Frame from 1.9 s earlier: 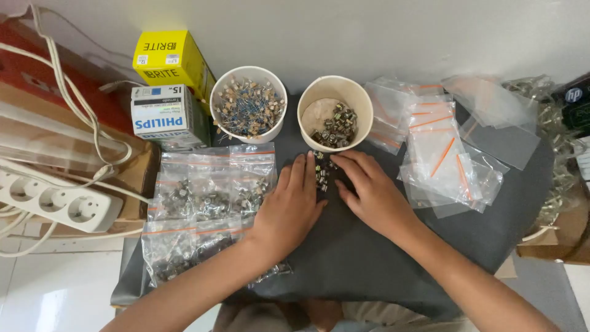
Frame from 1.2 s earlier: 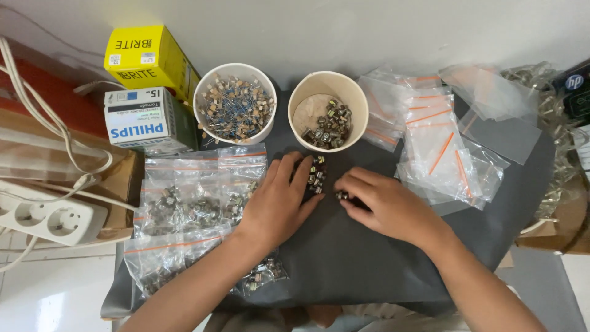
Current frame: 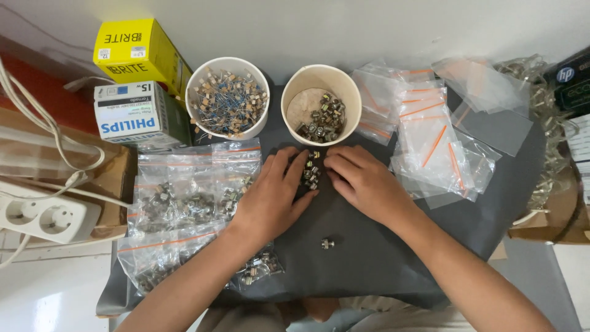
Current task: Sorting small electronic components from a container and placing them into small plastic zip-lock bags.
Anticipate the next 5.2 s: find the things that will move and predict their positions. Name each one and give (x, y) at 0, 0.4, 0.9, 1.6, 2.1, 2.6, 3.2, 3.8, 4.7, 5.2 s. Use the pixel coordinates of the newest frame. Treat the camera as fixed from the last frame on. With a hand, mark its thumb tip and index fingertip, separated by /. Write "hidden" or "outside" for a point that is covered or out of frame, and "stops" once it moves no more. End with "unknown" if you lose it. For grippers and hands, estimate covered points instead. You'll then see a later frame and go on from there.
small brown-backed metal trimmer component: hidden (333, 211) (322, 248) stops
small metal trimmer component: hidden hidden hidden (337, 190) (336, 249) stops
small metal trimmer component: hidden hidden hidden hidden hidden (318, 181) (327, 239) stops
small metal trimmer component: hidden hidden hidden hidden hidden hidden hidden (327, 174) (337, 238) (337, 238)
small metal trimmer component: hidden hidden hidden hidden hidden hidden hidden hidden (320, 177) (328, 228)
right hand: (329, 171)/(322, 162) (330, 220)/(317, 212) (337, 168)/(318, 154) (339, 199)/(333, 189) (331, 194)/(325, 187) (320, 191)/(321, 176) (329, 203)/(323, 209) (326, 182)/(326, 170) (322, 187)/(315, 170) (325, 224)/(316, 230)

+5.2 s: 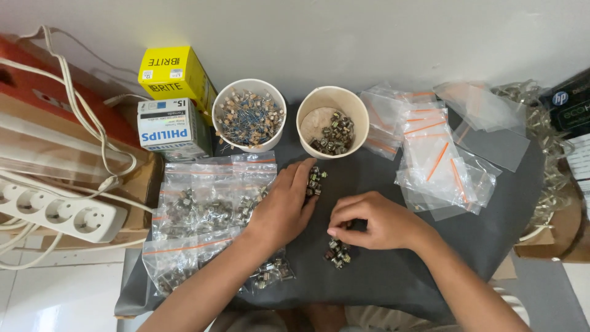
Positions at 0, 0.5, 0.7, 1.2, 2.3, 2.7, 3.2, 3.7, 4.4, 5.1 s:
small clear zip-lock bag with orange strip: hidden hidden hidden hidden hidden hidden hidden (419, 180) (378, 192) (337, 194)
small metal trimmer component: hidden (325, 174) (331, 180) (340, 228) stops
left hand: (313, 196)/(312, 159) (313, 197)/(314, 156) (314, 196)/(313, 156) (314, 200)/(312, 157) (306, 200)/(302, 171) (309, 186)/(310, 164) (318, 192)/(323, 182) (321, 203)/(330, 197) (347, 219)/(346, 192) (324, 201)/(322, 201)
right hand: (333, 229)/(325, 234) (327, 180)/(323, 168) (333, 187)/(334, 175) (338, 198)/(325, 187) (323, 200)/(316, 172) (328, 183)/(317, 163) (337, 195)/(327, 173) (404, 193)/(413, 172) (406, 202)/(394, 197) (363, 169)/(360, 155)

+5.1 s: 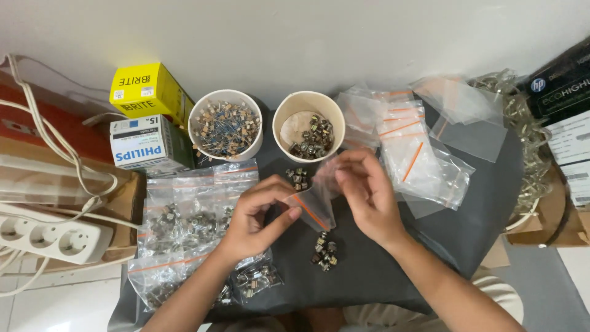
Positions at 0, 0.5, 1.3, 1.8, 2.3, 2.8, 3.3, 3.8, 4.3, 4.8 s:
small clear zip-lock bag with orange strip: (315, 200) (295, 192) (289, 192) (292, 190) (300, 215) (308, 220) (306, 213) stops
small metal trimmer component: (326, 222) (326, 222) (326, 222) (326, 222) (326, 222) (326, 222) (326, 222) (327, 221) (336, 213) (335, 220)
left hand: (302, 208)/(300, 208) (295, 215)/(286, 223) (303, 216)/(289, 232) (300, 208)/(288, 223) (320, 236)/(313, 183) (317, 223)/(314, 189) (307, 218)/(308, 189) (306, 221)/(307, 197) (308, 226)/(308, 198) (310, 225)/(309, 196)
right hand: (340, 173)/(336, 159) (303, 235)/(306, 218) (308, 211)/(302, 208) (307, 210)/(295, 216) (301, 216)/(299, 218) (312, 206)/(315, 226) (325, 202)/(306, 202) (336, 228)/(324, 218) (340, 225)/(335, 209) (338, 228)/(323, 210)

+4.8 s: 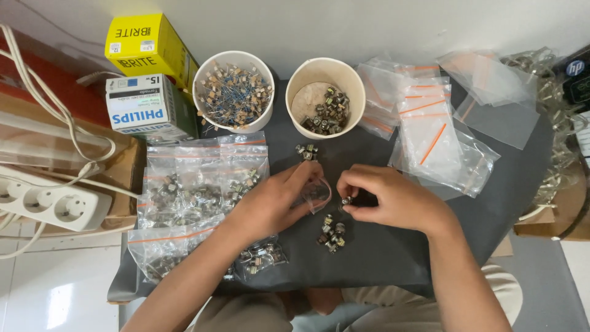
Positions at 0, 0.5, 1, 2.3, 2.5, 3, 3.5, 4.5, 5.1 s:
small metal trimmer component: (340, 209) (340, 209) (340, 209) (341, 186) (340, 181) (316, 194) hidden hidden hidden
right hand: (350, 209)/(335, 190) (347, 203)/(341, 194) (345, 190)/(331, 180) (347, 195)/(338, 182) (344, 189)/(335, 176) (343, 188)/(333, 177) (338, 219)/(327, 217) (338, 199)/(327, 176) (349, 234)/(334, 222)

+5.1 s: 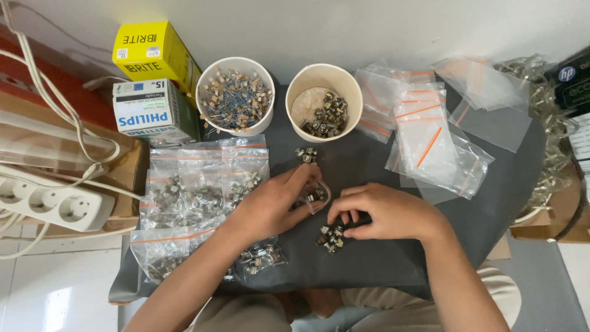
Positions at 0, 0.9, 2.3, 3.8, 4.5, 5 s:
small metal trimmer component: (324, 230) (324, 230) (335, 204) hidden hidden hidden
right hand: (347, 234)/(333, 223) (339, 194)/(332, 180) (341, 215)/(332, 199) (339, 209)/(326, 178) (337, 248)/(336, 239) (336, 206)/(325, 182)

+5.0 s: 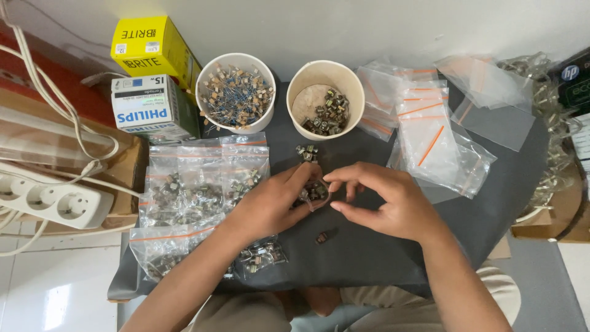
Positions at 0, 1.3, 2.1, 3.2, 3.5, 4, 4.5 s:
small clear zip-lock bag with orange strip: (316, 192) (318, 192) (317, 185) (321, 174) (322, 175) (325, 187) (323, 200)
left hand: (318, 207)/(321, 174) (318, 205)/(327, 178) (314, 200)/(318, 133) (311, 171)/(317, 159) (311, 170)/(324, 161) (317, 187)/(323, 182) (319, 197)/(327, 196)
right hand: (336, 204)/(326, 180) (346, 183)/(334, 155) (317, 217)/(312, 195) (326, 189)/(323, 177) (336, 175)/(336, 173) (337, 185)/(335, 191) (329, 199)/(322, 205)

